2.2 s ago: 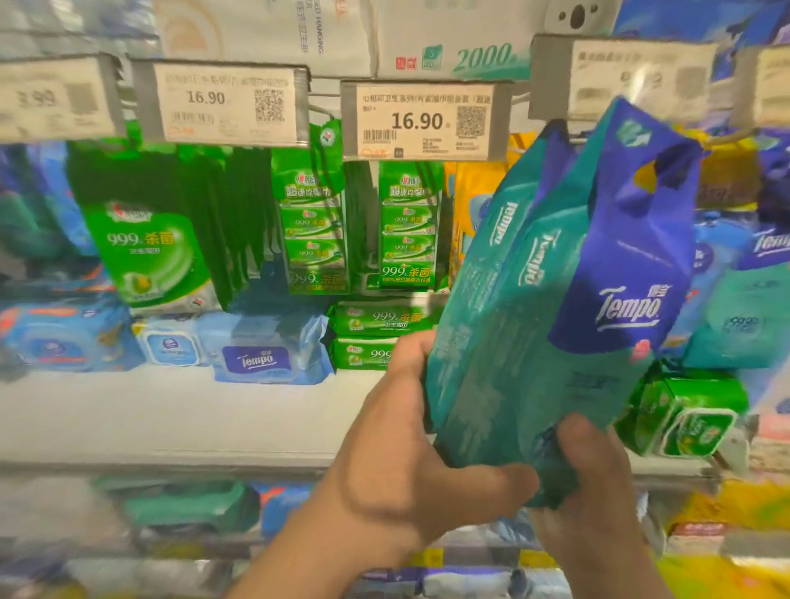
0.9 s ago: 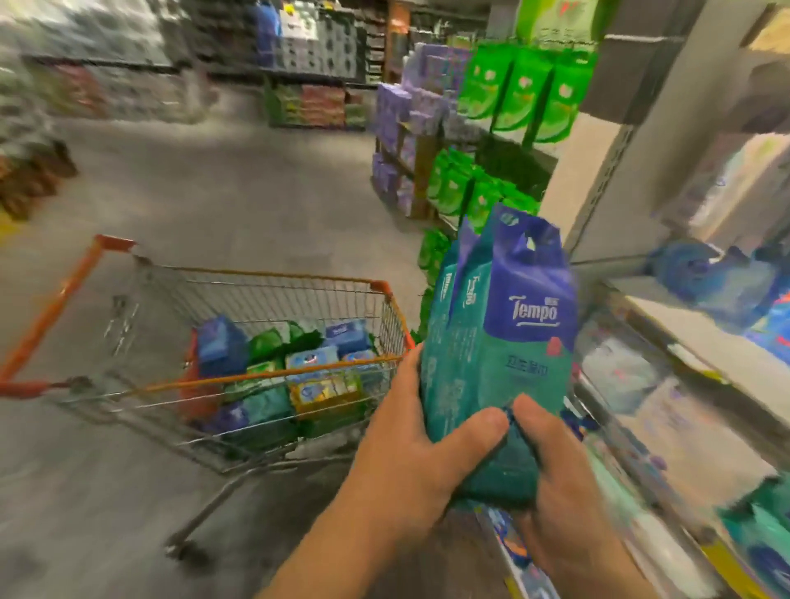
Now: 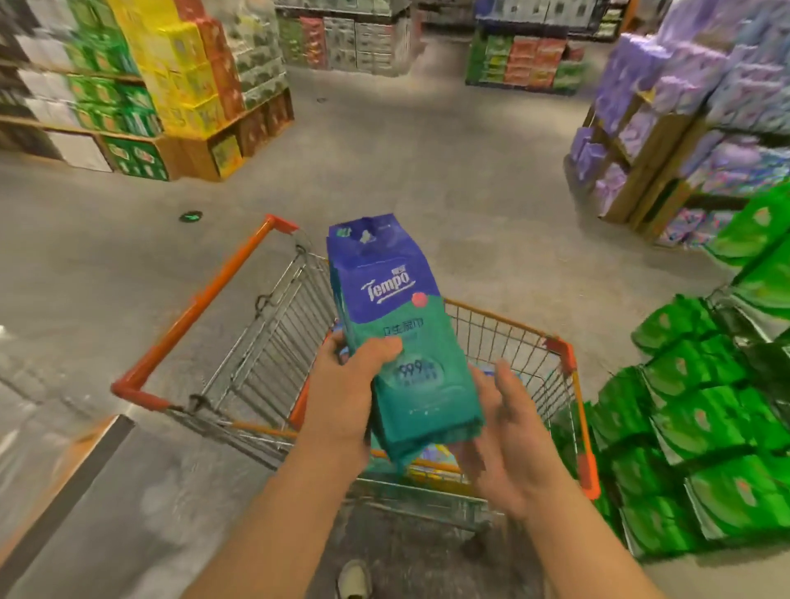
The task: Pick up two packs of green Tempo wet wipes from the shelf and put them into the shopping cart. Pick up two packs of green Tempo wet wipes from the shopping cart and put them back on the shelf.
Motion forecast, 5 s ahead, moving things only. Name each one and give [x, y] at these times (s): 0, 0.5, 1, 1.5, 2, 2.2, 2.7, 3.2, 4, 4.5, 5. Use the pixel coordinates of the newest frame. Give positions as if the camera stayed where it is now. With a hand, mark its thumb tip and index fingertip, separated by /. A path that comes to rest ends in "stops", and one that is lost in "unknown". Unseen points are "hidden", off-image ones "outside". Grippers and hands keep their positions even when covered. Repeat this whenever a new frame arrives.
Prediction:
green and purple Tempo wet wipes pack: [405, 336] [401, 330] [387, 401] [368, 418] stops
left hand: [408, 351]/[385, 330] [365, 280]/[352, 295] [351, 392]/[356, 390] [356, 405]/[354, 408] [404, 357]/[383, 366] [434, 330]/[411, 316] [524, 299]/[507, 268] outside unknown
right hand: [475, 353]/[431, 357] [424, 330]/[430, 332] [402, 388]/[405, 386] [387, 412]/[389, 417] [453, 376]/[452, 385] [485, 346]/[484, 352] [589, 316]/[604, 314] outside unknown

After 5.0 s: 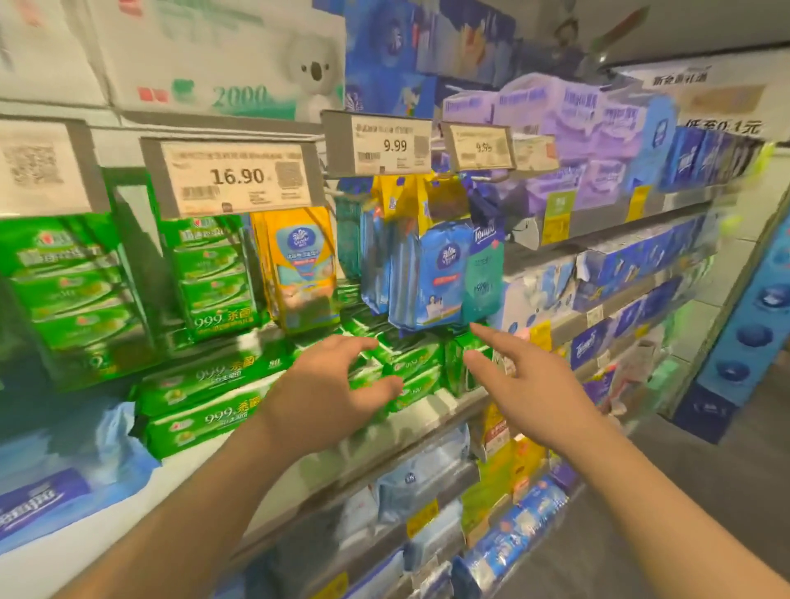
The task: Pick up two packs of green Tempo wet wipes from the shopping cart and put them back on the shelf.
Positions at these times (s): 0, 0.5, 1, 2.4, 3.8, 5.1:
left hand: [405, 381]/[380, 344] [419, 318]/[385, 282] [348, 335]/[327, 306] outside unknown
right hand: [467, 351]/[469, 317] [420, 305]/[452, 247] [391, 293]/[424, 246] outside unknown

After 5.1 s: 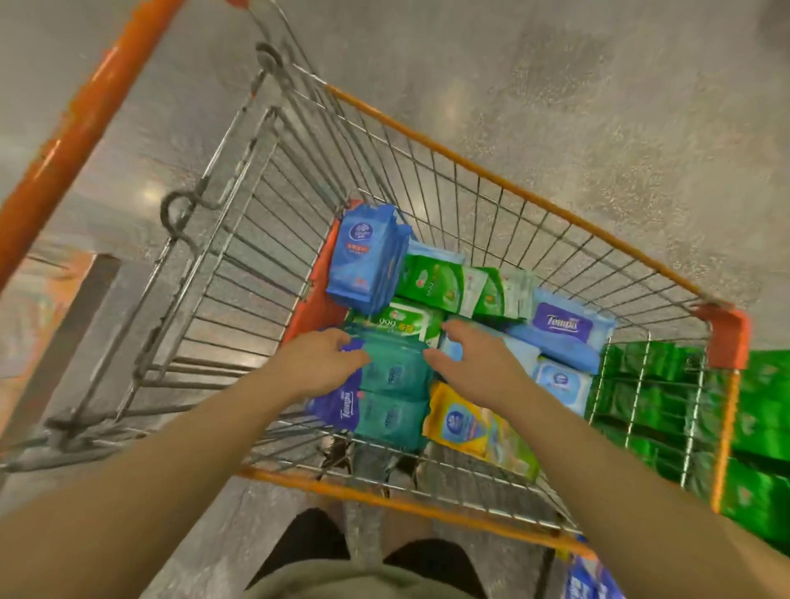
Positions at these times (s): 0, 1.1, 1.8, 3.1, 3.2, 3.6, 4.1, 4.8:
green and purple Tempo wet wipes pack: [385, 366] [358, 350] [402, 357] hidden hidden hidden hidden hidden
left hand: [370, 350]/[348, 361] [364, 361]/[369, 362] [369, 342]/[339, 329] unknown
right hand: [422, 348]/[442, 318] [374, 386]/[397, 338] [395, 387]/[415, 373] unknown

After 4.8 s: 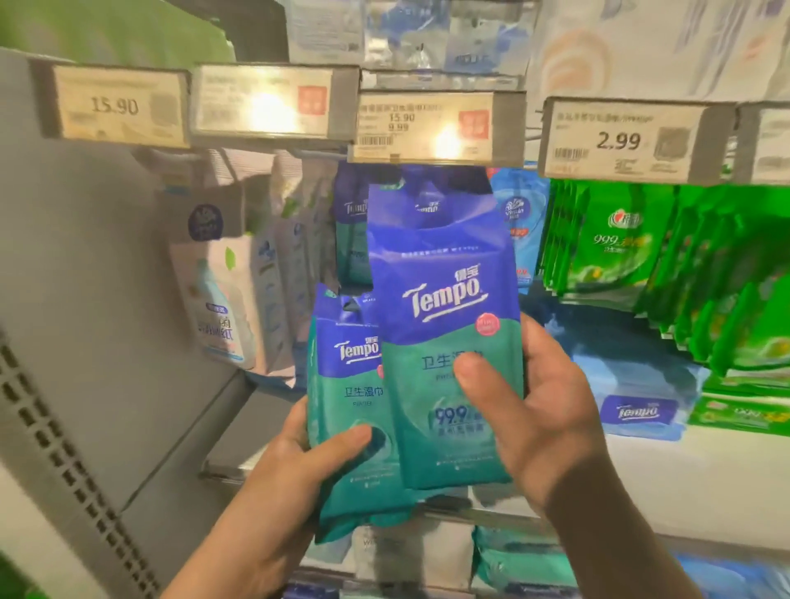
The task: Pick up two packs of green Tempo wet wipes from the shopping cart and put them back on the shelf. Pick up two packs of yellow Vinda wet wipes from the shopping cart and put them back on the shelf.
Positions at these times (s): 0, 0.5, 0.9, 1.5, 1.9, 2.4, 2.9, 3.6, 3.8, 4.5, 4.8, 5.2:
green and purple Tempo wet wipes pack: [449, 336] [441, 299] [435, 282] [416, 235] [420, 234] [420, 234] [420, 234] hidden hidden hidden hidden hidden
green and purple Tempo wet wipes pack: [358, 408] [344, 410] [331, 405] [322, 400] [336, 401] [372, 374] [406, 345] [436, 294] [435, 300] [423, 265] [423, 249] [430, 238]
left hand: [376, 443]/[366, 387] [376, 444]/[353, 383] [345, 433]/[337, 382] [340, 434]/[330, 385] [350, 424]/[349, 388] [371, 390]/[371, 358] [400, 416]/[395, 370] [419, 355]/[428, 317] [419, 362]/[422, 326] [407, 320]/[404, 318] [408, 288]/[408, 309] [414, 329]/[396, 331]
right hand: [449, 370]/[453, 327] [444, 296]/[444, 276] [441, 328]/[443, 319] [415, 257]/[426, 277] [432, 312]/[433, 326] [398, 405]/[383, 409] [430, 397]/[424, 376] [470, 332]/[448, 323] [460, 344]/[445, 336] [442, 310]/[429, 339] [438, 278]/[434, 312] [450, 335]/[442, 354]

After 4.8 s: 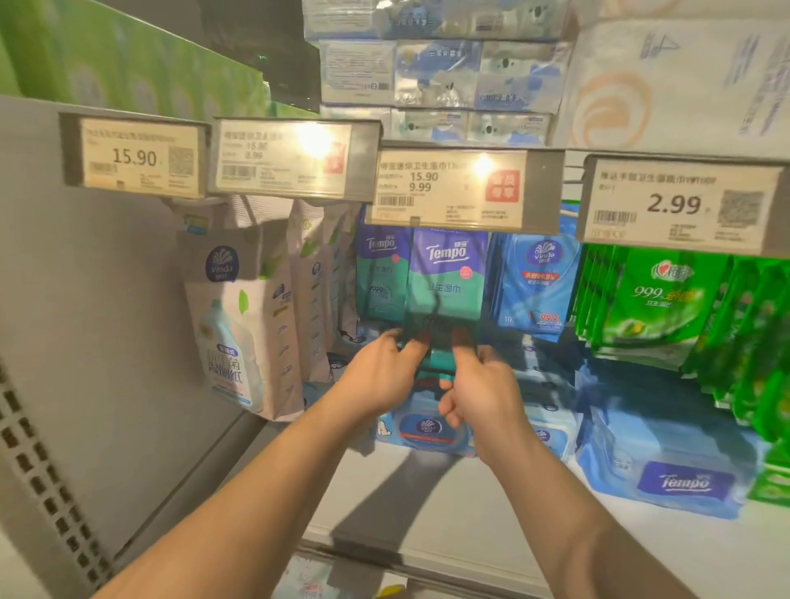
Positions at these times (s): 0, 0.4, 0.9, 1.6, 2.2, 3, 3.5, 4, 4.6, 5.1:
green and purple Tempo wet wipes pack: [444, 294] [446, 277] stops
left hand: [427, 334]/[427, 355] [431, 380]/[413, 377] [384, 513]/[357, 479] unknown
right hand: [460, 324]/[454, 359] [470, 384]/[462, 403] [438, 485]/[436, 498] outside unknown

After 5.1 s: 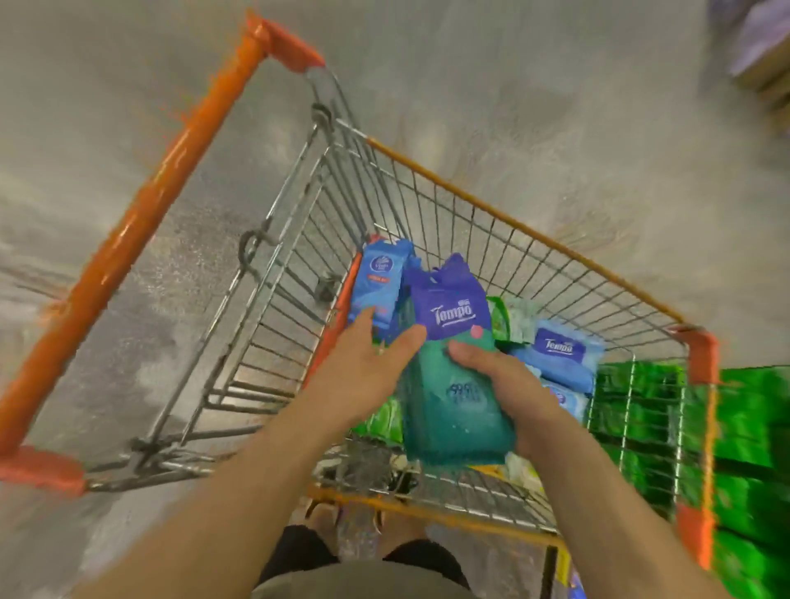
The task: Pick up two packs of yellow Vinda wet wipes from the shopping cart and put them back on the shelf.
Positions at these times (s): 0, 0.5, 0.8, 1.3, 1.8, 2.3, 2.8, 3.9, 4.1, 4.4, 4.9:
green and purple Tempo wet wipes pack: [453, 368] [750, 507] outside hidden hidden hidden hidden hidden hidden hidden hidden
green and purple Tempo wet wipes pack: [405, 364] [697, 368] outside hidden hidden hidden hidden hidden hidden hidden hidden
left hand: [430, 323]/[402, 304] outside/[673, 408] unknown
right hand: [447, 355]/[432, 351] outside/[730, 437] unknown

